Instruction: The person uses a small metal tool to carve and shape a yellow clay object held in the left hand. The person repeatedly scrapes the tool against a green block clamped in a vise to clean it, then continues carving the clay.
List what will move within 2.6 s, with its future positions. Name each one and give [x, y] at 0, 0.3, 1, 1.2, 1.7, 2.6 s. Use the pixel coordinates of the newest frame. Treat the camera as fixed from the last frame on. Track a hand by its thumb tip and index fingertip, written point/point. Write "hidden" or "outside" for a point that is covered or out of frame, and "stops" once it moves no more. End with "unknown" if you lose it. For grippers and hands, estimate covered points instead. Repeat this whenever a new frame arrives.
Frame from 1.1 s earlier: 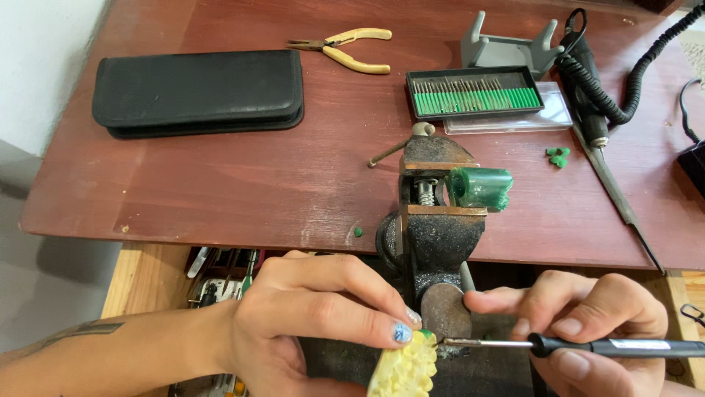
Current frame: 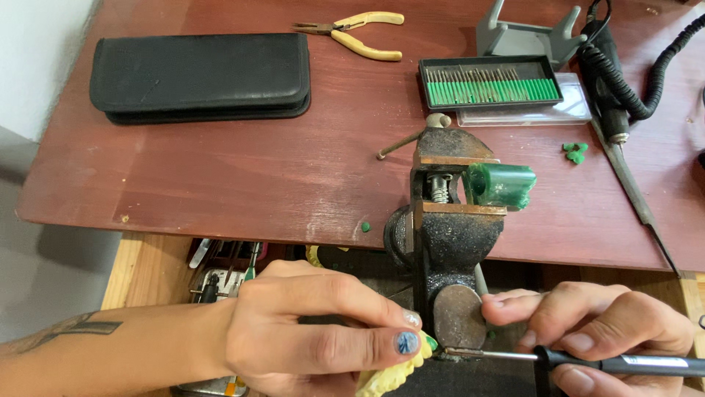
yellow dental model with green wax spot: [397, 371] [397, 367] [395, 366] [396, 367] [403, 369] [411, 360]
black-handled metal carving tool: [599, 363] [597, 362] [594, 359] [595, 359] [602, 369] [595, 376]
left hand: [370, 366]/[404, 343] [381, 359]/[409, 338] [381, 371]/[408, 339] [379, 368]/[406, 341] [383, 361]/[402, 356] [368, 368]/[400, 363]
right hand: [565, 373]/[580, 356] [563, 370]/[576, 351] [562, 368]/[573, 345] [562, 368]/[573, 346] [569, 377]/[582, 354] [555, 389]/[575, 367]

